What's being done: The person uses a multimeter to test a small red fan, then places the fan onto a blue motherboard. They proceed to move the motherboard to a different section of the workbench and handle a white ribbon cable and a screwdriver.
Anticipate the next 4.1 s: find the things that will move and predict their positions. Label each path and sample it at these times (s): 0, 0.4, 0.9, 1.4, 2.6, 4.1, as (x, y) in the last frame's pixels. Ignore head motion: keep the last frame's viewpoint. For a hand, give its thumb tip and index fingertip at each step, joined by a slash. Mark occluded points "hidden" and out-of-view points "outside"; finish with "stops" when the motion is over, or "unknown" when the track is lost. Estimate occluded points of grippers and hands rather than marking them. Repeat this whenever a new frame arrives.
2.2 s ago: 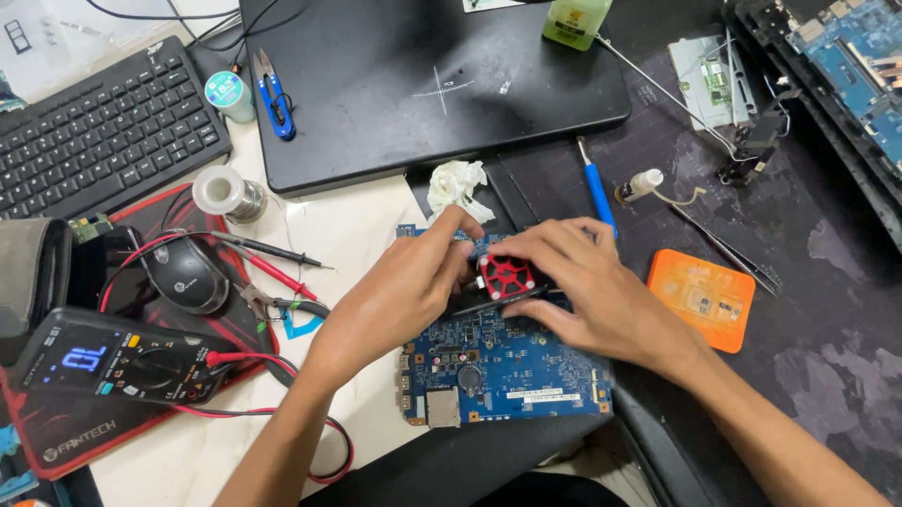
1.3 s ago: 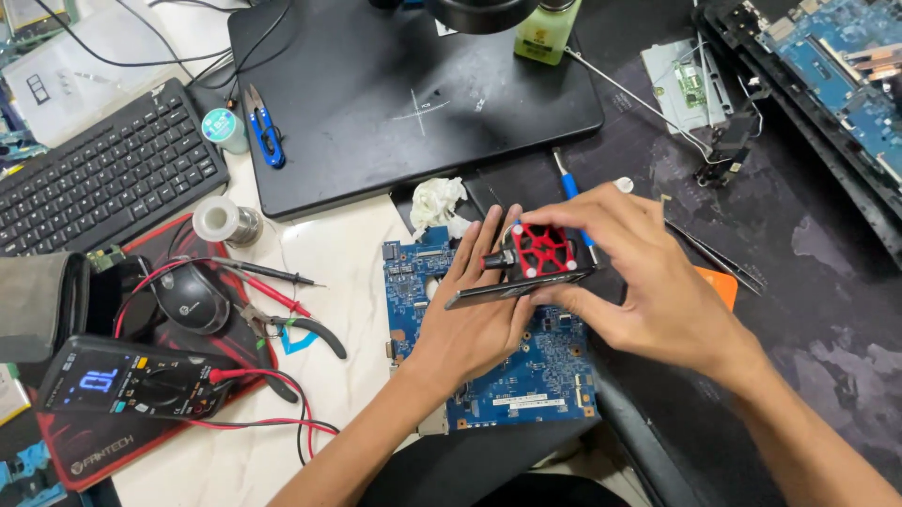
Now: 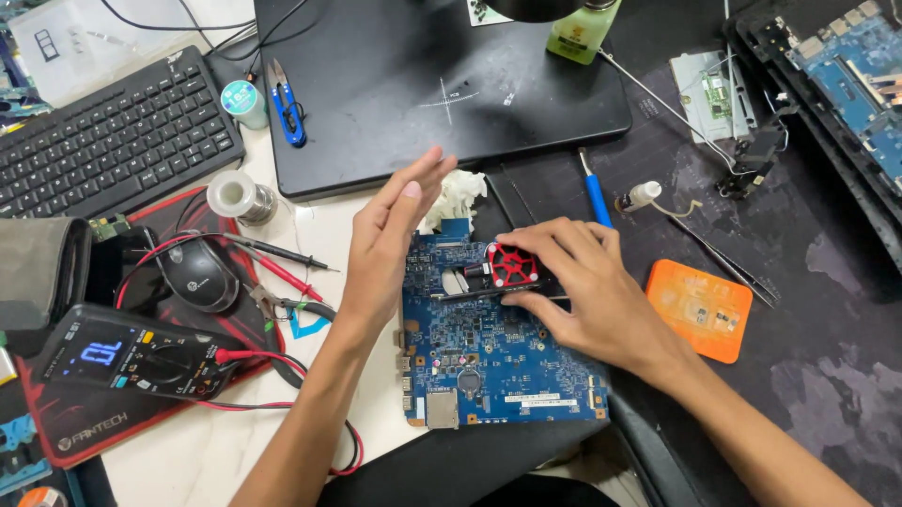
small red fan module on black base: (512, 268) (519, 246) (520, 245) (507, 268) (499, 278) (499, 279)
left hand: (411, 184)/(436, 149) (455, 216)/(476, 192) (466, 231)/(484, 209) (464, 224)/(479, 207) stops
right hand: (508, 306)/(503, 241) (513, 282)/(516, 219) (514, 285)/(519, 217) (504, 308)/(501, 242) (498, 325)/(496, 241) (496, 325)/(497, 245)

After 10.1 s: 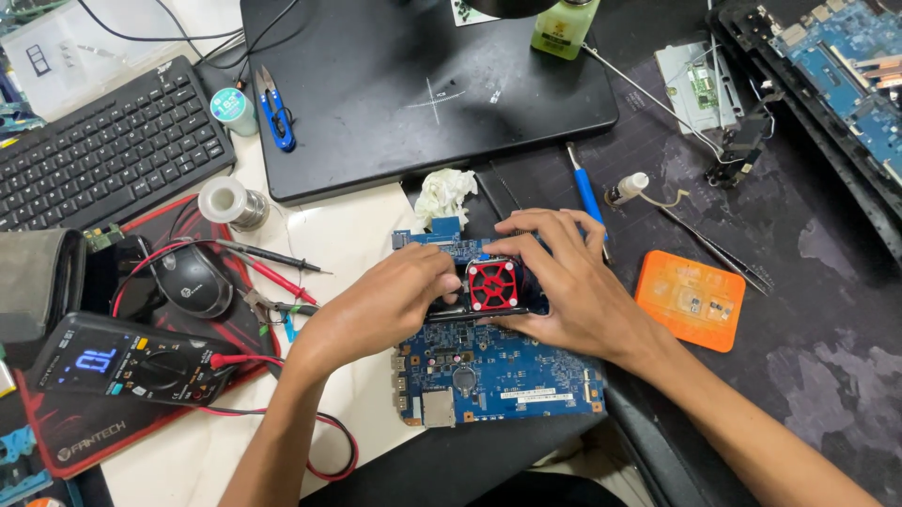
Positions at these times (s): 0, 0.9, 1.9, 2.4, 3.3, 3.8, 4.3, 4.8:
small red fan module on black base: (492, 286) (493, 286) (425, 165) (379, 62) (363, 71) stops
left hand: (452, 282)/(443, 283) (464, 284)/(446, 285) (358, 235)/(307, 155) (339, 213)/(303, 147) (428, 254)/(421, 231) (396, 249)/(414, 222) (422, 265)/(396, 232) (437, 268)/(403, 230)
right hand: (493, 324)/(492, 247) (496, 322)/(492, 245) (389, 202)/(383, 159) (350, 96)/(351, 21) (477, 402)/(478, 278) (422, 275)/(441, 177) (465, 266)/(458, 197) (573, 380)/(608, 309)

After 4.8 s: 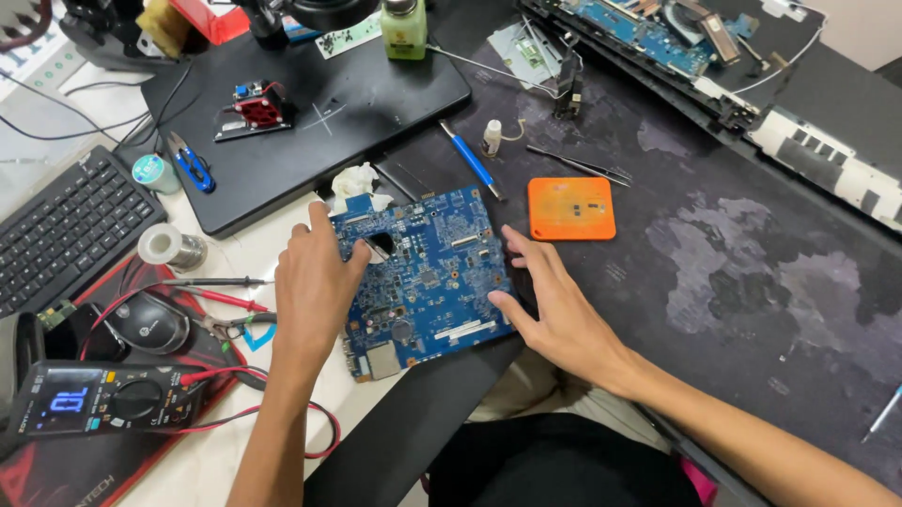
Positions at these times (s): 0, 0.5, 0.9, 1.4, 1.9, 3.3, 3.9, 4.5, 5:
blue motherboard with round cutout: (423, 282) (515, 258) (786, 348) (782, 320) (749, 315) outside outside outside outside
thin black and blue screwdriver: (885, 413) (885, 413) (885, 413) outside (883, 371) hidden outside stops
left hand: (361, 242)/(323, 216) (463, 209)/(430, 136) (791, 248)/(807, 190) (790, 233)/(792, 206) (726, 226)/(739, 210) unknown
right hand: (493, 296)/(504, 231) (619, 306)/(631, 249) (894, 437)/outside outside outside outside outside outside outside

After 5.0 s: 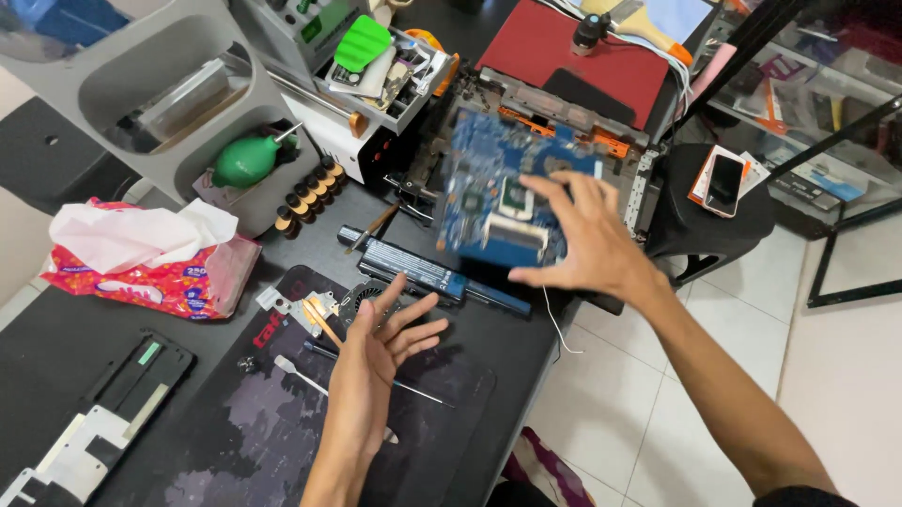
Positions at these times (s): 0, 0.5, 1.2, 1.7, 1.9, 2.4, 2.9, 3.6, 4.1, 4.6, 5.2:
blue motherboard with round cutout: (521, 190) (522, 155) (510, 158) stops
thin black and blue screwdriver: (395, 383) (395, 383) (395, 383) (395, 383) (395, 383) (388, 363) (486, 240) hidden hidden hidden (483, 260)
thin white cable: (550, 313) (550, 313) (501, 239) (487, 178) (443, 224) (356, 263) stops
small wooden-handled brush: (372, 227) (372, 227) (372, 227) (372, 227) (372, 227) (372, 227) (372, 227) (394, 217) (388, 193) (439, 205) (437, 221)
left hand: (364, 300)/(405, 277) (377, 308)/(410, 288) (387, 313)/(414, 287) (362, 324)/(389, 297) (334, 320)/(364, 290) (229, 307)/(255, 275) (316, 318)/(327, 295) (304, 320)/(315, 296) (320, 318)/(327, 296) (330, 320)/(338, 297) (277, 335)/(285, 310)
right hand: (515, 284)/(528, 181) (510, 228)/(530, 145) (514, 252)/(511, 240) (541, 167)/(553, 160) (522, 186)/(499, 159) (397, 377)/(387, 350) (494, 250)/(486, 238) (391, 209)/(385, 202) (369, 211)/(367, 200) (425, 209)/(414, 196) (343, 352)/(339, 335)

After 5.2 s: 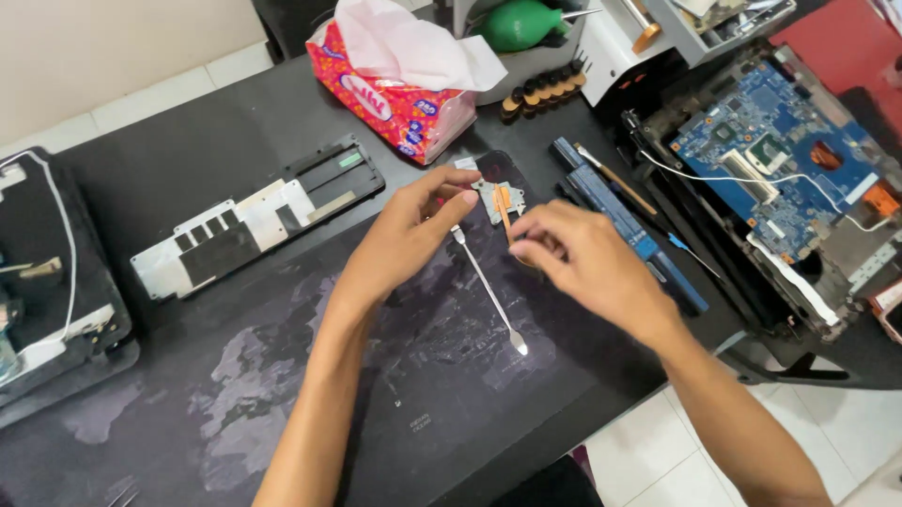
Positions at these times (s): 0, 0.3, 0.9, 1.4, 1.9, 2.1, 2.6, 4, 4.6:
double-ended metal spudger: (489, 289) (463, 289) (422, 380) (422, 380) hidden hidden hidden hidden hidden
dark metal tweezers: (121, 494) (121, 494) (121, 494) (121, 494) (121, 494) (121, 494) hidden outside outside
left hand: (471, 200)/(478, 181) (412, 227)/(415, 206) (261, 330)/(265, 300) outside outside outside outside outside outside
right hand: (518, 250)/(518, 232) (469, 302)/(473, 270) (335, 333)/(339, 300) outside outside outside outside outside outside

